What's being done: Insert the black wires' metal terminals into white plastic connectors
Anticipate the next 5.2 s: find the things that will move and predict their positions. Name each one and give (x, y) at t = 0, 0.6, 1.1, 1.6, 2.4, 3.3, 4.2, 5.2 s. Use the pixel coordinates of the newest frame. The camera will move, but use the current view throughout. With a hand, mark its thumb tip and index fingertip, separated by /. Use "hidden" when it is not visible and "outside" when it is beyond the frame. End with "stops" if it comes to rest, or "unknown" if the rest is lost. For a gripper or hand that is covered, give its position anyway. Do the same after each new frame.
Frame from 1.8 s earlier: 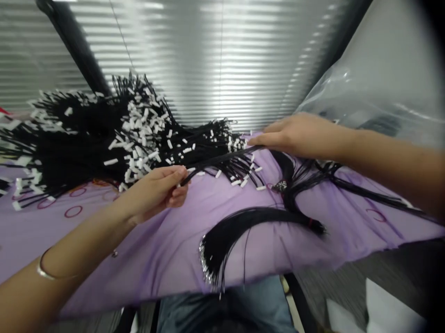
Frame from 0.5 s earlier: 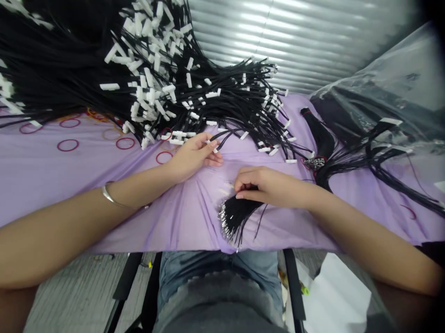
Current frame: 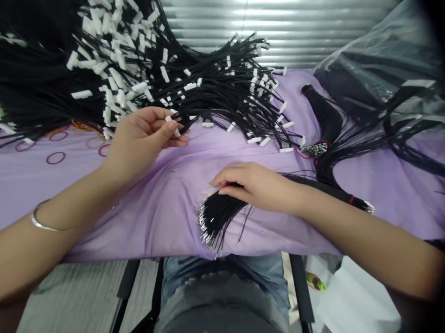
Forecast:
white connector with black wires attached: (172, 126) (230, 118) (211, 182) (209, 185) stops
left hand: (182, 124)/(178, 121) (235, 118)/(236, 109) (220, 180)/(222, 174) (215, 185)/(222, 181) stops
right hand: (220, 192)/(216, 193) (230, 176)/(228, 181) (230, 174)/(233, 180) (229, 179)/(233, 186) (227, 182)/(230, 188) (230, 183)/(231, 191) stops

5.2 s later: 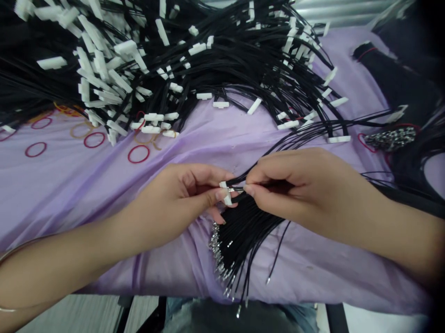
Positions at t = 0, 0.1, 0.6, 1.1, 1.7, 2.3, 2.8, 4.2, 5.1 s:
white connector with black wires attached: (225, 193) (225, 194) (226, 194) (225, 193) (227, 191) (229, 196) (233, 201) (237, 191) (214, 168)
left hand: (235, 194)/(243, 186) (235, 194)/(246, 186) (237, 196)/(249, 191) (233, 195)/(246, 191) (237, 195)/(246, 190) (235, 200)/(245, 190) (233, 204)/(243, 197) (250, 197)/(253, 182) (232, 162)/(221, 188)
right hand: (255, 191)/(255, 204) (254, 189)/(255, 203) (252, 188)/(255, 200) (246, 185)/(246, 194) (244, 182)/(244, 192) (239, 183)/(237, 193) (239, 194)/(237, 208) (245, 182)/(240, 190) (234, 208)/(234, 208)

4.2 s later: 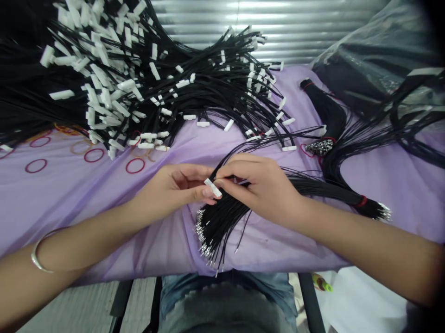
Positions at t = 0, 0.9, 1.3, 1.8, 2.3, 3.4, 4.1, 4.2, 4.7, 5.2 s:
white connector with black wires attached: (213, 188) (196, 173) (198, 177) (199, 178) (203, 193) stops
black wire with metal terminal: hidden hidden hidden (217, 200) (225, 185) (224, 189) stops
left hand: (221, 191)/(223, 182) (208, 168)/(202, 187) (213, 173)/(202, 192) (210, 174)/(199, 193) (211, 195)/(199, 210) (211, 198)/(203, 214) (211, 198)/(204, 213) stops
right hand: (218, 181)/(215, 188) (214, 203)/(215, 204) (218, 203)/(217, 208) (220, 203)/(219, 207) (229, 183)/(230, 190) (233, 187)/(231, 195) (233, 189)/(235, 197) (234, 188)/(234, 196) (231, 189)/(231, 197) (230, 192)/(229, 197)

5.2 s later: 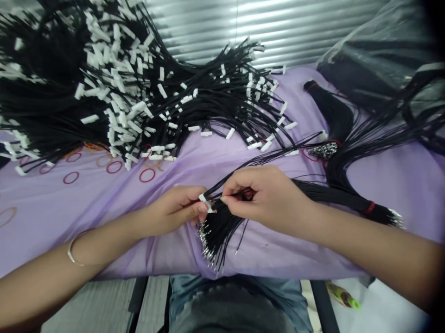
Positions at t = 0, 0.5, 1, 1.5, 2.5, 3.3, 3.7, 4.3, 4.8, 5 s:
white connector with black wires attached: (206, 203) (206, 203) (205, 202) (206, 198) (200, 188) (204, 193) (206, 197) stops
black wire with metal terminal: hidden hidden hidden hidden (215, 203) (225, 194) (226, 196) (225, 197) (221, 198) (219, 196)
left hand: (209, 207)/(204, 219) (209, 205)/(204, 218) (209, 207)/(202, 220) (211, 199)/(206, 212) (207, 187)/(199, 205) (210, 196)/(205, 211) (211, 198)/(204, 215) (209, 199)/(204, 217) (211, 200)/(205, 215) (212, 199)/(207, 214)
right hand: (228, 199)/(228, 204) (230, 198)/(227, 202) (226, 200)/(227, 202) (223, 193)/(221, 197) (218, 204)/(214, 209) (233, 194)/(233, 204) (232, 196)/(231, 205) (233, 198)/(231, 205) (227, 197)/(227, 207) (226, 195)/(226, 204)

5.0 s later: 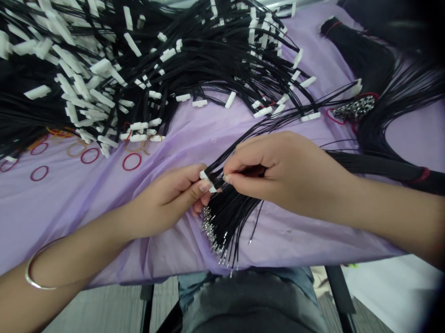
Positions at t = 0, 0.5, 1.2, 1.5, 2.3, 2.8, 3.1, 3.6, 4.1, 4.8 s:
white connector with black wires attached: (208, 181) (209, 183) (195, 169) (196, 173) (199, 176) (200, 169) (197, 157) (204, 159) (208, 120) (205, 127)
bundle of black wires with metal terminals: (292, 166) (292, 166) (292, 166) (292, 166) (292, 166) (292, 166) (292, 166) (292, 166) (292, 166) (306, 192)
black wire with metal terminal: hidden hidden (219, 201) (226, 167) (225, 176) (220, 167) hidden hidden hidden hidden
left hand: (215, 184)/(210, 202) (220, 187)/(210, 203) (203, 165)/(190, 188) (208, 170)/(197, 191) (210, 172)/(205, 194) (208, 166)/(203, 189) (205, 162)/(203, 140) (202, 162)/(210, 154) (214, 107)/(210, 119) (210, 131)/(209, 133)
right hand: (232, 176)/(233, 189) (230, 178)/(234, 189) (227, 203)/(222, 208) (231, 169)/(228, 176) (233, 173)/(229, 183) (230, 169)/(227, 174) (228, 185)/(225, 186) (234, 193)/(226, 192) (232, 192)/(230, 194) (243, 222)/(241, 225)

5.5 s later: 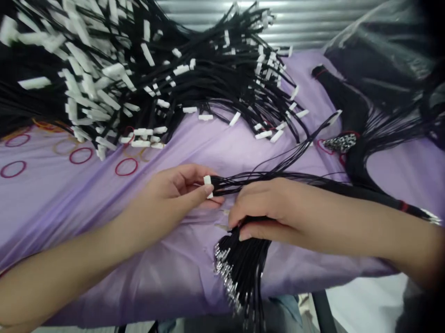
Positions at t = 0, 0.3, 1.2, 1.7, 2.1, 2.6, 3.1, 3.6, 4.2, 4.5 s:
white connector with black wires attached: (208, 186) (211, 184) (216, 207) (219, 209) (218, 209) (219, 209) (218, 209) (220, 212) (219, 208) (217, 208)
few black wires with metal terminals: (235, 233) (234, 229) (242, 202) (245, 207) (244, 205) (245, 203) (243, 202) (237, 204) (240, 201) (234, 206)
left hand: (219, 188)/(223, 185) (221, 190)/(225, 183) (230, 211)/(230, 202) (230, 210)/(229, 207) (232, 209)/(229, 205) (232, 214)/(227, 204) (227, 211)/(226, 203) (230, 214)/(230, 205) (232, 211)/(229, 202) (232, 211)/(228, 203)
right hand: (239, 231)/(234, 239) (236, 230)/(236, 236) (244, 199)/(248, 206) (239, 203)/(245, 209) (240, 202)/(243, 209) (239, 201)/(240, 206) (239, 202)/(239, 206) (235, 204)/(234, 208) (240, 197)/(239, 200) (239, 205)/(235, 209)

